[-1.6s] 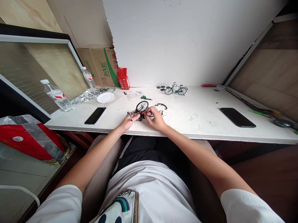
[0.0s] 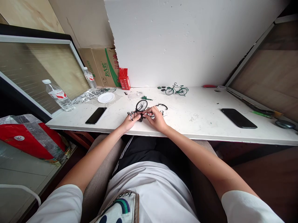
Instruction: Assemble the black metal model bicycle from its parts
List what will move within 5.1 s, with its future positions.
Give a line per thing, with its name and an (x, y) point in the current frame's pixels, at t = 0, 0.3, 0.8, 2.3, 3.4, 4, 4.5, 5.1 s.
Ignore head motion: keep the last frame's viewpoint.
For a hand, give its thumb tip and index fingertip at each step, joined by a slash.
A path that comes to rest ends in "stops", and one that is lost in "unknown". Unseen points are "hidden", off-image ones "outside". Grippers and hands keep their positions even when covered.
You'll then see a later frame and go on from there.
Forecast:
black model bicycle: (139, 112) (139, 111) (139, 111) (148, 107) (145, 107) (146, 110) (146, 109) (143, 109)
small screwdriver: (149, 115) (150, 115) (150, 115) (160, 107) (160, 104) (157, 104) (154, 109) (150, 113)
left hand: (143, 115)/(144, 114) (143, 116)/(143, 113) (143, 116)/(144, 113) (143, 117)/(141, 114) (143, 120)/(140, 114) (144, 118)/(144, 113) (140, 113)/(137, 109) (138, 112)/(136, 109)
right hand: (145, 114)/(147, 115) (144, 114)/(147, 114) (145, 114)/(147, 115) (149, 109)/(159, 110) (148, 110)/(158, 110) (146, 109)/(157, 110) (146, 111)/(154, 111) (147, 114)/(149, 113)

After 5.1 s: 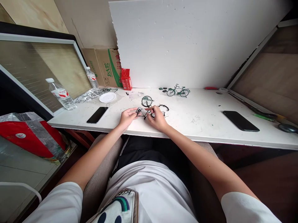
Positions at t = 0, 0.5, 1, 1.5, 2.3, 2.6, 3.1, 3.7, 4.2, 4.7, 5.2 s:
right hand: (148, 114)/(150, 114) (148, 115)/(147, 113) (147, 115)/(146, 113) (146, 116)/(145, 114) (146, 118)/(146, 116) stops

